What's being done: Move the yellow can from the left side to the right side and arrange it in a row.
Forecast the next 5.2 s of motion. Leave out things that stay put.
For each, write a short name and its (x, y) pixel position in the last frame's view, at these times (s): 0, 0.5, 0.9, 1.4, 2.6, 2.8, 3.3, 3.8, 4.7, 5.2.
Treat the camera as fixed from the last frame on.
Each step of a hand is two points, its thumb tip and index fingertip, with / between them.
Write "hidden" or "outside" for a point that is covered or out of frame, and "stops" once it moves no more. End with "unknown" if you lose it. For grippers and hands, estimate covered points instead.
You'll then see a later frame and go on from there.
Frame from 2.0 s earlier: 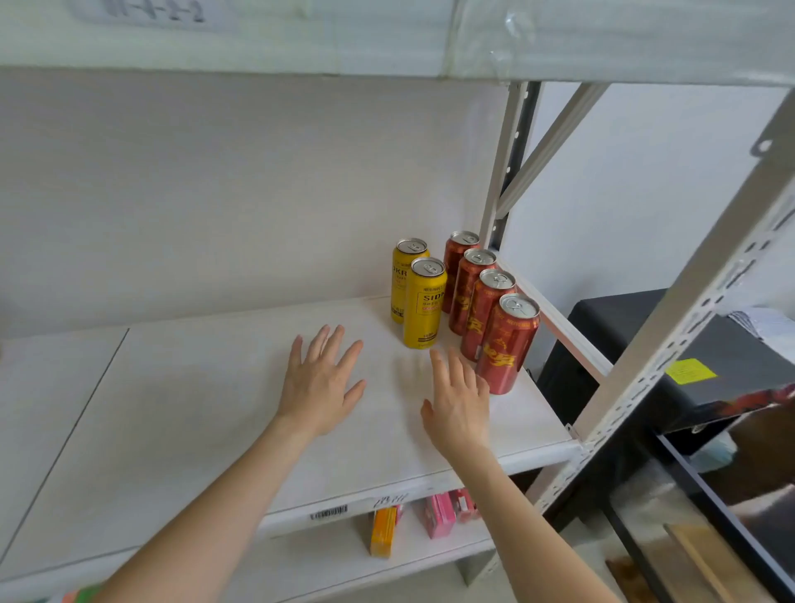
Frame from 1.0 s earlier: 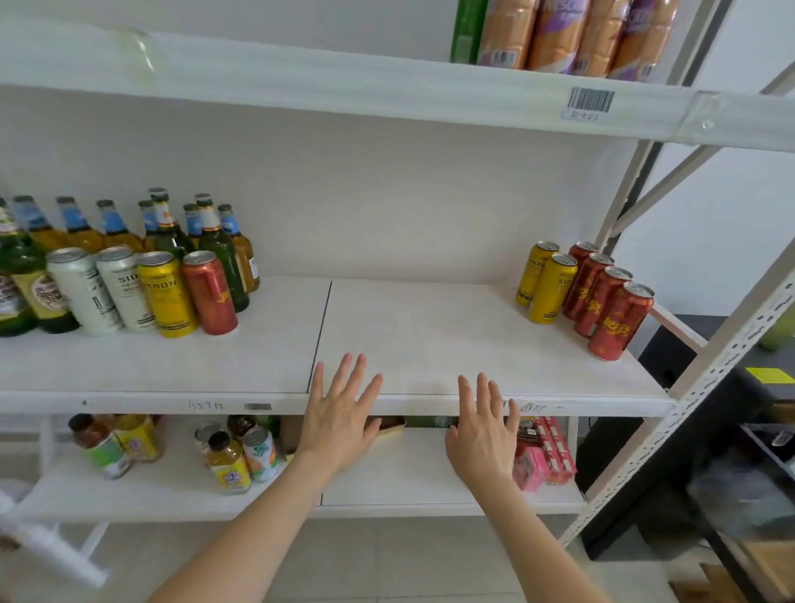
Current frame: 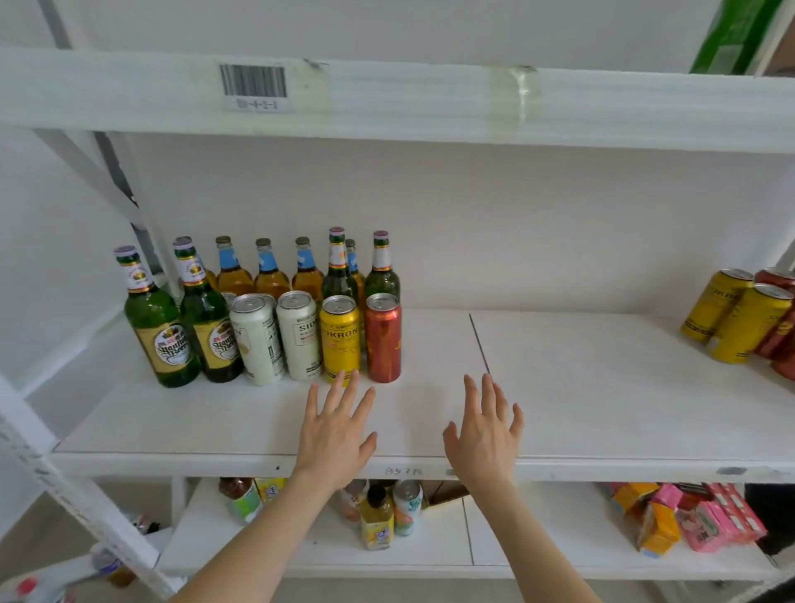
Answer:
yellow can: (340, 337) (340, 337) (343, 338) (348, 339) (300, 393) (309, 405) (385, 440) (525, 461) (793, 434) outside
red can: (384, 337) (384, 337) (386, 338) (391, 341) (381, 387) (395, 401) (481, 432) (628, 453) outside outside
left hand: (377, 429)/(371, 384) (333, 382)/(318, 340) (350, 355)/(325, 326) (363, 344)/(338, 331) (309, 375)/(299, 369) (321, 386)/(309, 381) (402, 417)/(381, 411) (543, 436)/(513, 428) outside/(760, 407) outside
right hand: (452, 419)/(471, 375) (386, 383)/(412, 347) (373, 372)/(393, 345) (375, 375)/(390, 344) (361, 414)/(383, 386) (372, 432)/(397, 401) (457, 468)/(473, 431) (600, 486)/(609, 447) outside outside

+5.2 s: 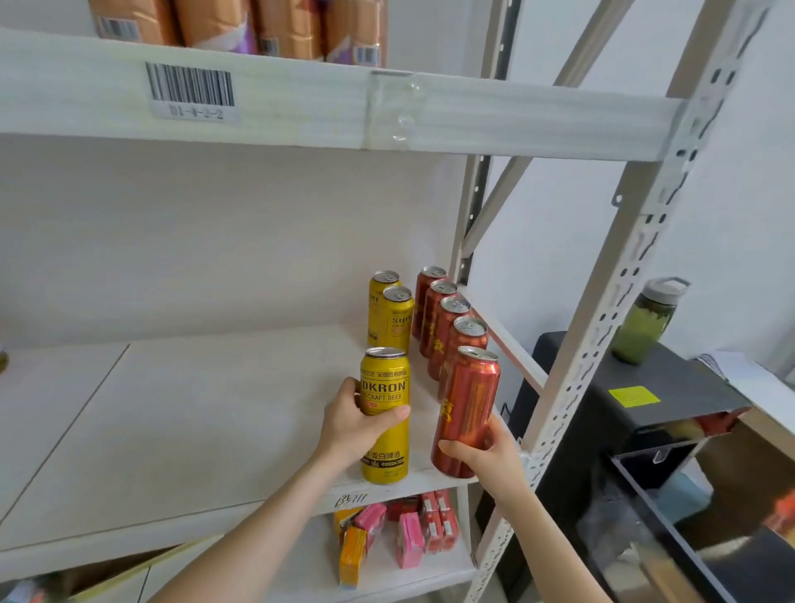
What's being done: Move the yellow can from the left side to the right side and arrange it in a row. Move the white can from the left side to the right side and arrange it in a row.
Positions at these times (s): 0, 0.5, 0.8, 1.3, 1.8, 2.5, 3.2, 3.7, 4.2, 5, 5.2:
yellow can: (385, 415) (406, 368) (410, 361) (405, 366) (404, 348) stops
red can: (467, 412) (483, 398) (479, 397) (478, 397) (475, 391) stops
left hand: (405, 407)/(377, 394) (423, 374)/(393, 363) (426, 369)/(395, 356) (414, 405)/(393, 372) (413, 386)/(391, 355) (402, 389)/(381, 358) (369, 464)/(356, 417) (243, 540)/(236, 476) (50, 587)/(49, 519) outside outside
right hand: (441, 446)/(459, 409) (460, 432)/(479, 401) (458, 432)/(475, 397) (459, 436)/(480, 397) (456, 428)/(479, 393) (459, 424)/(484, 386) (459, 472)/(477, 414) (352, 521)/(377, 451) (167, 537)/(199, 466) outside outside

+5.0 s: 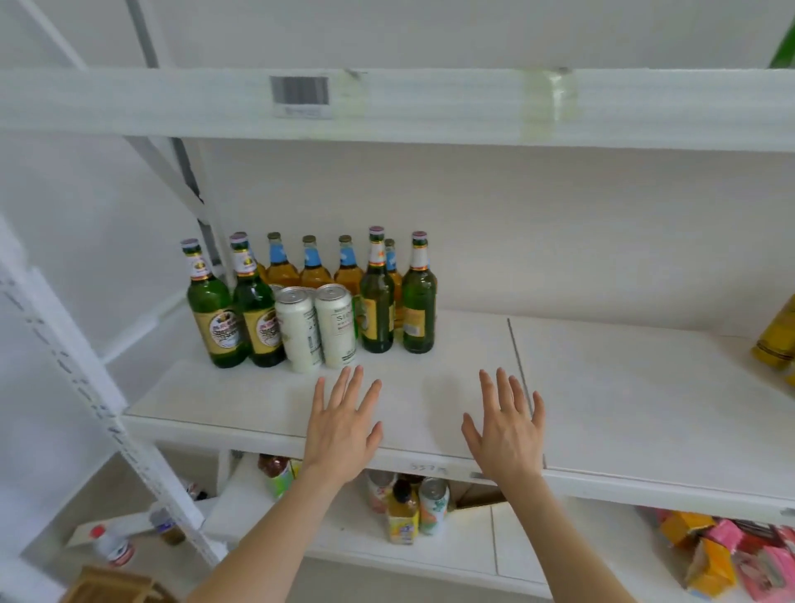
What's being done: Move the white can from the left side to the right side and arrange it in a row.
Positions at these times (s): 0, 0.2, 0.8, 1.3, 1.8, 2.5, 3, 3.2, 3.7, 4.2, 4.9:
white can: (299, 329) (299, 329) (299, 329) (308, 329) (298, 343) (235, 382) (233, 417) (247, 420) (354, 443) (495, 442) (695, 405)
white can: (335, 324) (335, 324) (335, 324) (333, 324) (328, 334) (303, 362) (294, 401) (316, 408) (448, 434) (614, 450) outside
left hand: (380, 420)/(375, 378) (321, 412)/(317, 371) (292, 353)/(276, 313) (317, 359)/(301, 331) (308, 374)/(296, 338) (240, 406)/(254, 379) (238, 447)/(246, 416) (242, 451)/(266, 419) (368, 480)/(366, 436) (518, 478)/(500, 433) (736, 440)/(693, 403)
right hand: (465, 414)/(486, 375) (401, 404)/(425, 364) (336, 352)/(366, 320) (323, 335)/(343, 312) (321, 340)/(342, 322) (312, 355)/(328, 349) (316, 385)/(332, 382) (339, 391)/(354, 387) (453, 411)/(464, 403) (596, 423)/(598, 417) (787, 399)/(773, 391)

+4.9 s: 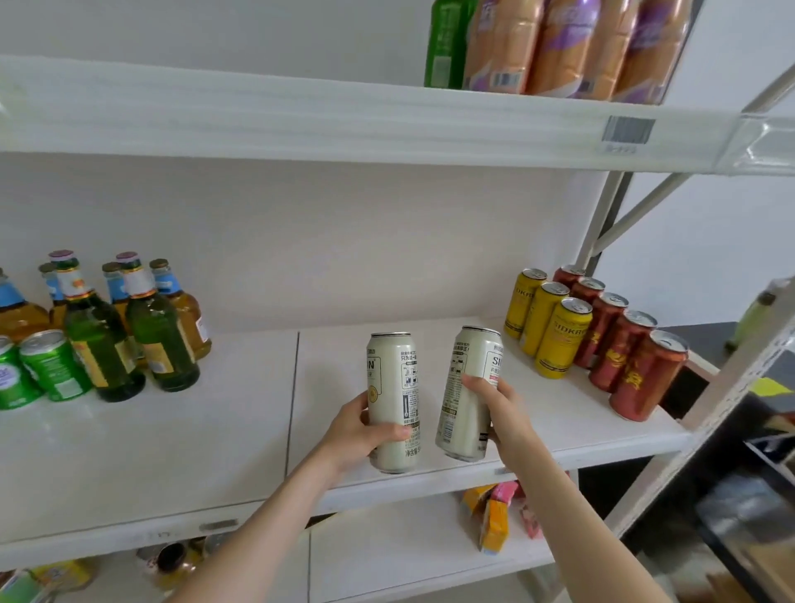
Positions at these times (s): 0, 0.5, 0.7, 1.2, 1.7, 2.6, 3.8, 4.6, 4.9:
white can: (393, 402) (504, 388) (503, 372) (475, 335) (462, 324) (463, 330) (503, 324) stops
white can: (470, 393) (556, 374) (550, 360) (513, 323) (494, 304) (491, 293) stops
left hand: (411, 431)/(402, 397) (526, 413)/(497, 384) (524, 399)/(492, 371) (493, 362)/(466, 337) (477, 348)/(452, 327) (472, 365)/(452, 341) (502, 361)/(485, 337) (490, 361)/(479, 337) (455, 367)/(444, 342)
right hand: (461, 380)/(464, 372) (551, 364)/(541, 355) (542, 352)/(536, 344) (505, 318)/(504, 309) (481, 305)/(490, 294) (496, 334)/(500, 323) (504, 331)/(505, 319) (503, 329)/(505, 318) (505, 348)/(519, 336)

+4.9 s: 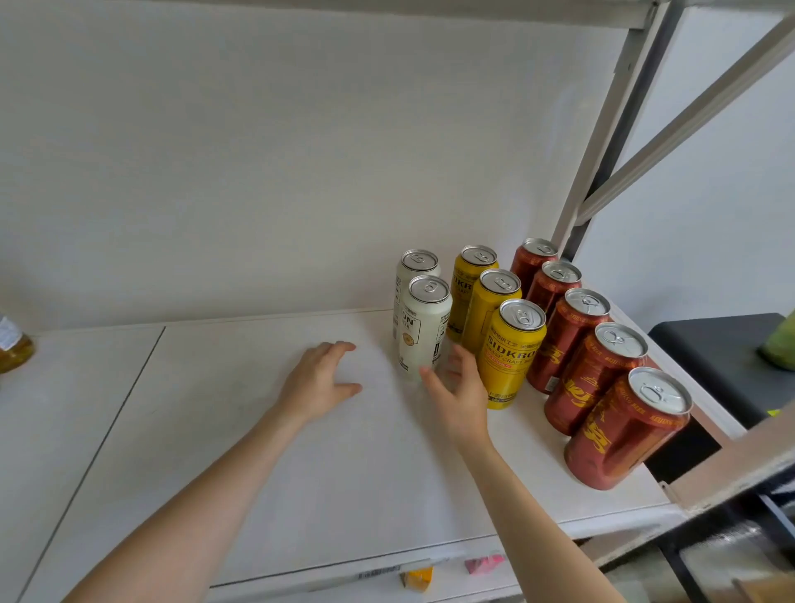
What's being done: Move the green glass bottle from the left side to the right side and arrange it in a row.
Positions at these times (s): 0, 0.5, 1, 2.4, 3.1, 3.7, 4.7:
left hand: (357, 386)/(350, 348) (301, 482)/(298, 435) outside/(151, 556) outside outside outside outside
right hand: (423, 366)/(451, 345) (395, 473)/(420, 415) outside/(295, 529) outside outside outside outside

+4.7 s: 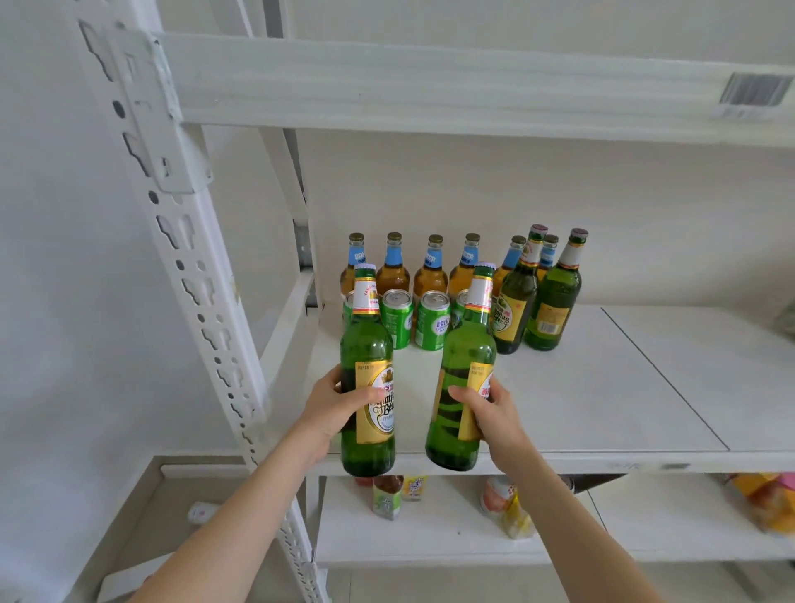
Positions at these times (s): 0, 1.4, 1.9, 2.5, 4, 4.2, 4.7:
green glass bottle: (366, 390) (770, 399) outside outside (791, 310) outside outside
green glass bottle: (463, 387) outside outside outside outside stops
left hand: (388, 392)/(374, 371) (776, 404)/(745, 378) outside outside outside/(760, 306) outside/(776, 313) outside
right hand: (447, 390)/(454, 377) outside outside outside (792, 333)/(791, 314) outside/(792, 334) outside

